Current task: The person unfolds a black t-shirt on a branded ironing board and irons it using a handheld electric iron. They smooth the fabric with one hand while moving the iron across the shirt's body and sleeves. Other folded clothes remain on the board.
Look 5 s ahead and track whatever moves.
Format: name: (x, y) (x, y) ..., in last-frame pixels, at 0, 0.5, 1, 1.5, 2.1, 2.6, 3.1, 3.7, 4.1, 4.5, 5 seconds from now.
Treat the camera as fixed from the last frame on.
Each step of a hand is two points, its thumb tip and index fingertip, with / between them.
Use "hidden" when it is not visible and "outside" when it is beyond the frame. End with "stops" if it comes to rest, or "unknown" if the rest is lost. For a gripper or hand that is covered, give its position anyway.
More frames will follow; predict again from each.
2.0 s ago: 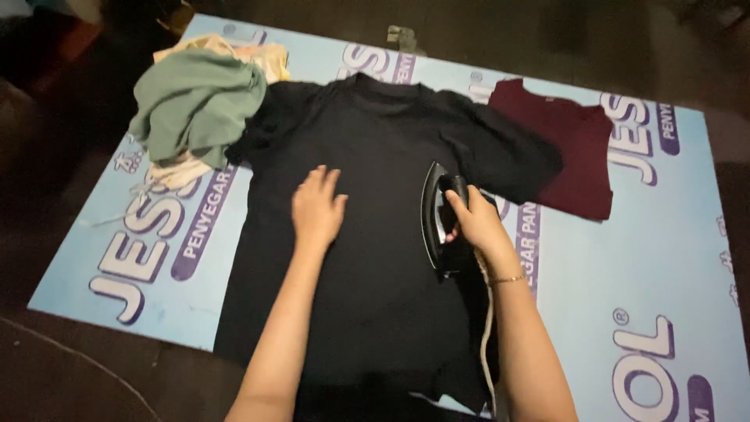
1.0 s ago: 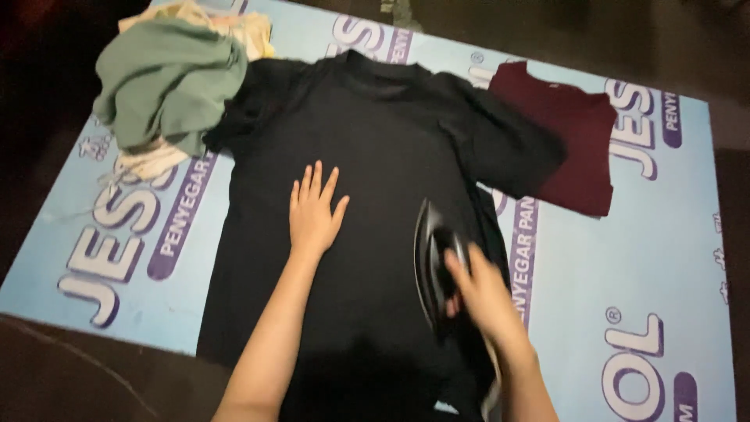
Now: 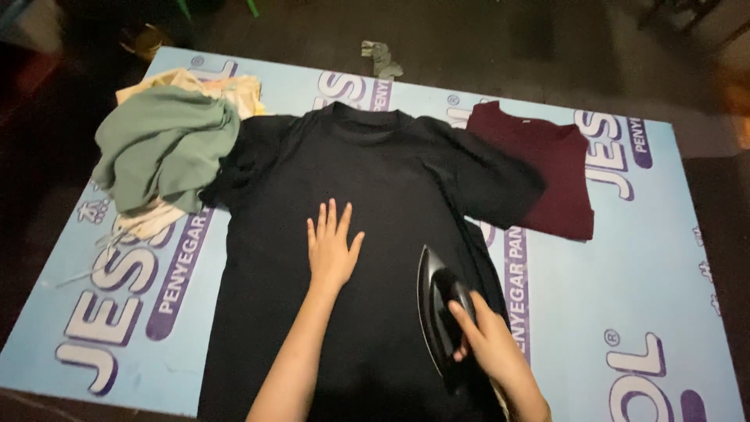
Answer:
black electric iron: (445, 316) (429, 224) (433, 282) (422, 252) (406, 224) (410, 289) (394, 248) (378, 215) (387, 280) (368, 218) (424, 255)
left hand: (362, 234)/(348, 204) (362, 234)/(349, 207) (362, 235)/(350, 207) (361, 235)/(349, 208) (360, 235)/(349, 206) (361, 231)/(344, 206) (356, 228)/(340, 209) (337, 223)/(331, 203) (326, 226)/(315, 203) (327, 223)/(312, 203) (332, 225)/(311, 204)
right hand: (452, 308)/(455, 314) (424, 197)/(429, 211) (437, 269)/(444, 261) (423, 229)/(422, 235) (403, 195)/(413, 212) (411, 271)/(414, 268) (385, 227)/(395, 224) (368, 187)/(388, 184) (382, 262)/(395, 275) (358, 190)/(375, 189) (423, 234)/(436, 233)

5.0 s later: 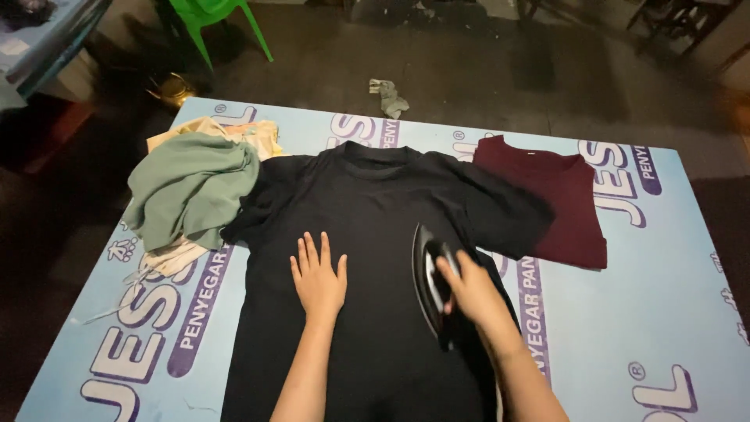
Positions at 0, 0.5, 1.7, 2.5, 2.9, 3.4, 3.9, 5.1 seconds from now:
black electric iron: (436, 285) (444, 309) (422, 297) (412, 320) (400, 252) (417, 321) (398, 258) (408, 278)
black t-shirt: (368, 291) (368, 291) (368, 291) (368, 291) (368, 291) (368, 291) (368, 291) (381, 303)
left hand: (345, 256)/(324, 236) (344, 257)/(323, 234) (345, 257)/(324, 236) (344, 256)/(323, 234) (345, 255)/(324, 236) (345, 256)/(325, 236) (344, 256)/(335, 243) (419, 255)/(394, 236)
right hand: (434, 264)/(446, 262) (447, 292)/(450, 301) (422, 278)/(433, 270) (413, 306)/(419, 307) (391, 227)/(407, 222) (420, 305)/(431, 297) (429, 228)/(422, 228) (502, 239)/(512, 221)

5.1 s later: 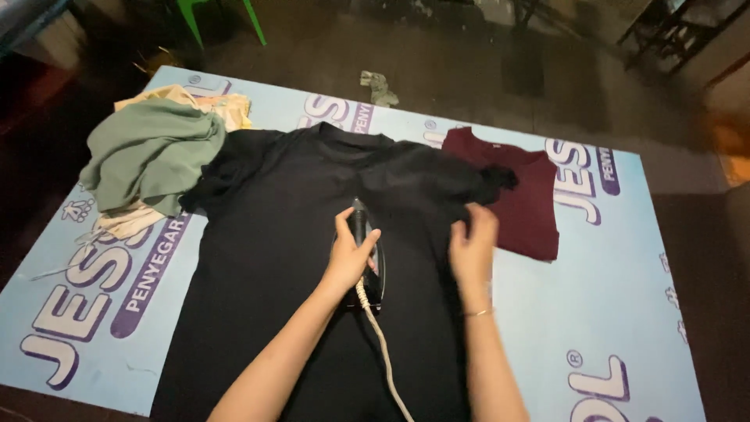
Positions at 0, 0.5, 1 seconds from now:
black electric iron: (363, 256) (405, 251) (402, 280)
left hand: (374, 233)/(353, 213) (420, 233)/(408, 210) (415, 269)/(410, 241)
right hand: (459, 223)/(469, 205) (456, 242)/(454, 227) (459, 238)/(471, 240)

